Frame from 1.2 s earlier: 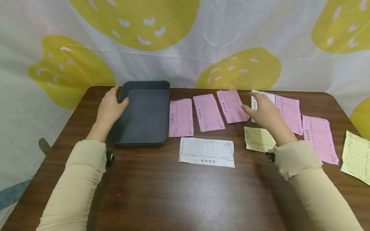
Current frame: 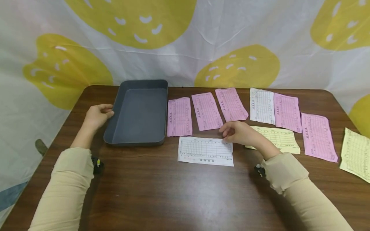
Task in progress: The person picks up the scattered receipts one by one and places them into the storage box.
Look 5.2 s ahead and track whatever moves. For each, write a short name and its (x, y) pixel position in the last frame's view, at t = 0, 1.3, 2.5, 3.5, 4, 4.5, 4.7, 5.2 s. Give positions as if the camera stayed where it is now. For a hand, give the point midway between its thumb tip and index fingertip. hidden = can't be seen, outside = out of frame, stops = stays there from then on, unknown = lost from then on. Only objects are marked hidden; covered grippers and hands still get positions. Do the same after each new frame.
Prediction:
white paper receipt: (206, 151) (205, 149) (196, 135) (172, 104) (153, 107) (141, 113) (139, 114) (141, 118)
right hand: (222, 136) (223, 142) (216, 132) (190, 113) (172, 116) (160, 120) (157, 121) (156, 122)

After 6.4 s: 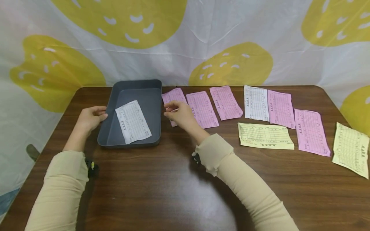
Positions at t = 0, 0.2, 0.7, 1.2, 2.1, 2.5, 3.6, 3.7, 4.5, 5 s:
dark gray storage tray: (132, 113) (132, 113) (132, 113) (132, 113) (132, 113) (132, 113) (132, 113) (132, 113) (141, 112) (148, 112)
pink paper receipt: (175, 98) (175, 98) (175, 98) (175, 98) (177, 108) (176, 106) (176, 93) (174, 94) (154, 107) (150, 114)
left hand: (114, 112) (114, 112) (114, 112) (114, 112) (113, 112) (113, 112) (113, 112) (114, 112) (122, 111) (128, 110)
right hand: (168, 111) (179, 107) (191, 108) (193, 112) (194, 114) (192, 113) (191, 104) (189, 105) (170, 116) (165, 120)

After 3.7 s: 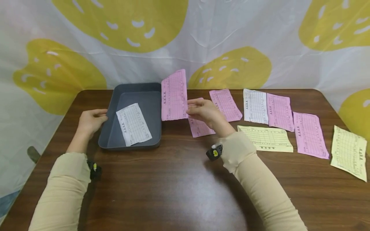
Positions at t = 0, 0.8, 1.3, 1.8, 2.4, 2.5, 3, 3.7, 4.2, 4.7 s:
dark gray storage tray: (133, 116) (141, 115) (148, 114) (151, 113) stops
pink paper receipt: (175, 96) (155, 109) (151, 116) (152, 118) (152, 123) stops
left hand: (114, 114) (122, 113) (129, 112) (132, 112) stops
right hand: (189, 108) (171, 118) (165, 122) (166, 123) (169, 121) (170, 119) (188, 111) (211, 110) (216, 112) (213, 116)

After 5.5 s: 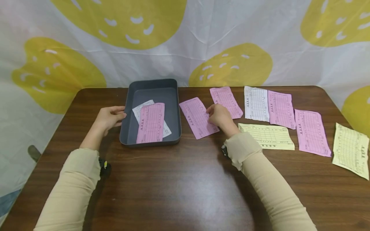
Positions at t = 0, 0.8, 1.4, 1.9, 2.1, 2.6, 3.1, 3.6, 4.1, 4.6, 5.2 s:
pink paper receipt: (198, 118) (202, 116) (204, 110) (203, 99) (200, 97) (180, 101) (163, 109) (156, 115) (154, 118) (154, 120) (155, 122)
right hand: (210, 117) (214, 118) (213, 114) (213, 104) (211, 102) (191, 106) (175, 113) (168, 118) (166, 119) (166, 118) (172, 112)

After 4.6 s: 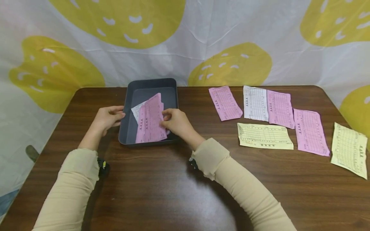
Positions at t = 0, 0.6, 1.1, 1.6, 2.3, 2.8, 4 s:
right hand: (165, 118) (171, 112) (195, 99) (222, 97) (237, 104) (237, 109) (235, 111)

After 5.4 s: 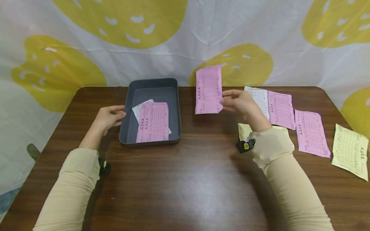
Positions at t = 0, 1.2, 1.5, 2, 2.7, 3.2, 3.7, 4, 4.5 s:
pink paper receipt: (209, 90) (162, 107) (158, 111) (156, 113) (156, 117) (156, 120) (158, 122) stops
right hand: (220, 99) (177, 115) (173, 117) (171, 120) (170, 121) (171, 121) (184, 116) (202, 110) (242, 111)

